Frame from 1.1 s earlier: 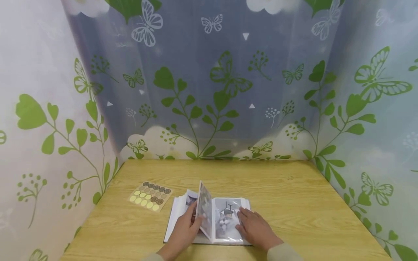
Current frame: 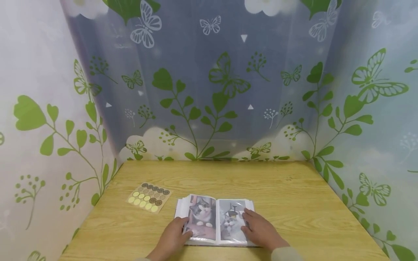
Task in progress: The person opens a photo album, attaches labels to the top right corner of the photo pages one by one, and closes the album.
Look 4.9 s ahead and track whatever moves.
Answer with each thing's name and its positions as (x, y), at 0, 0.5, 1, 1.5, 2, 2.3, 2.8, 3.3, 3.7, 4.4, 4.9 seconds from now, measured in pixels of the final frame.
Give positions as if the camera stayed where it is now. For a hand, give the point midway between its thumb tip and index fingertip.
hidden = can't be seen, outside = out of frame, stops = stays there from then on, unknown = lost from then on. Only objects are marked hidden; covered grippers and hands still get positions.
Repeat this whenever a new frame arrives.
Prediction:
left hand: (192, 220) (192, 223) (193, 224) (193, 223) (192, 222) (191, 220) (187, 218) (187, 218) (181, 211) (146, 190) (142, 194)

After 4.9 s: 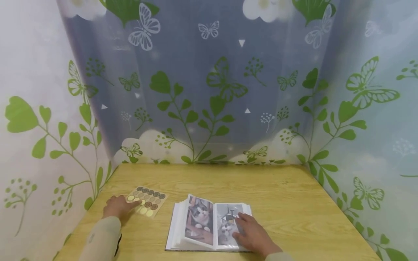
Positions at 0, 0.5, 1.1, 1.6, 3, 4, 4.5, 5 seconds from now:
sheet of round stickers: (146, 201) (147, 202) (149, 200) (154, 198) (180, 179) (212, 186) stops
round brown sticker: (148, 204) (150, 206) (153, 205) (159, 202) (189, 184) (218, 193) stops
left hand: (137, 198) (135, 199) (137, 195) (140, 190) (173, 175) (196, 183) (205, 189) (211, 190)
right hand: (233, 222) (233, 222) (233, 222) (233, 221) (229, 213) (228, 198) (229, 196) (226, 198)

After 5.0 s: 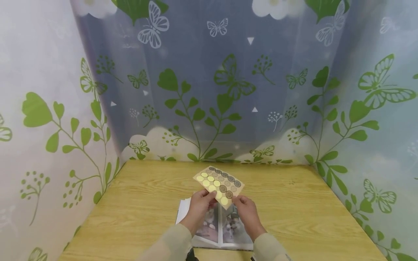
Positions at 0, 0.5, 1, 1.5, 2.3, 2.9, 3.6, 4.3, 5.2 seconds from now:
sheet of round stickers: (219, 186) (215, 186) (215, 185) (214, 190) (214, 190) (215, 190) (190, 186) (160, 192) (157, 198)
round brown sticker: (223, 189) (219, 191) (221, 193) (221, 196) (221, 197) (226, 196) (230, 204) (232, 208) (232, 208)
left hand: (216, 188) (214, 189) (218, 191) (220, 194) (220, 195) (214, 193) (192, 187) (162, 192) (159, 189)
right hand: (232, 196) (233, 187) (221, 192) (221, 193) (222, 194) (226, 194) (232, 199) (234, 204) (234, 203)

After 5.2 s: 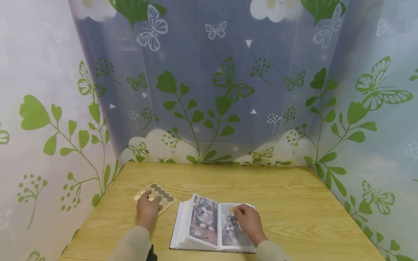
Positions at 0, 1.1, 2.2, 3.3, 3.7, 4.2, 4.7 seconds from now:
round brown sticker: (231, 210) (231, 210) (230, 207) (216, 206) hidden hidden hidden
left hand: (158, 191) (207, 202) (205, 224) unknown
right hand: (233, 205) (233, 205) (231, 201) (216, 203) (215, 207) (211, 207) (209, 213)

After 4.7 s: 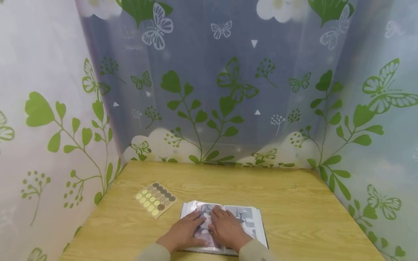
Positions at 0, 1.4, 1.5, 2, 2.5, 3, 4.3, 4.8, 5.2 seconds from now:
right hand: (211, 214) (212, 208) (211, 208) (210, 209) (210, 212) (211, 214) (218, 215) (229, 218) (231, 221)

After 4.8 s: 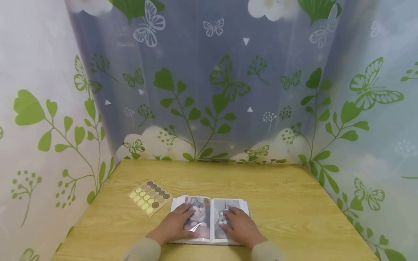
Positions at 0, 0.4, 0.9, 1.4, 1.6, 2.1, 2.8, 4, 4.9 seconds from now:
left hand: (196, 218) (196, 216) (195, 212) (187, 206) (182, 204) (167, 198) (152, 195) (149, 198) (145, 201)

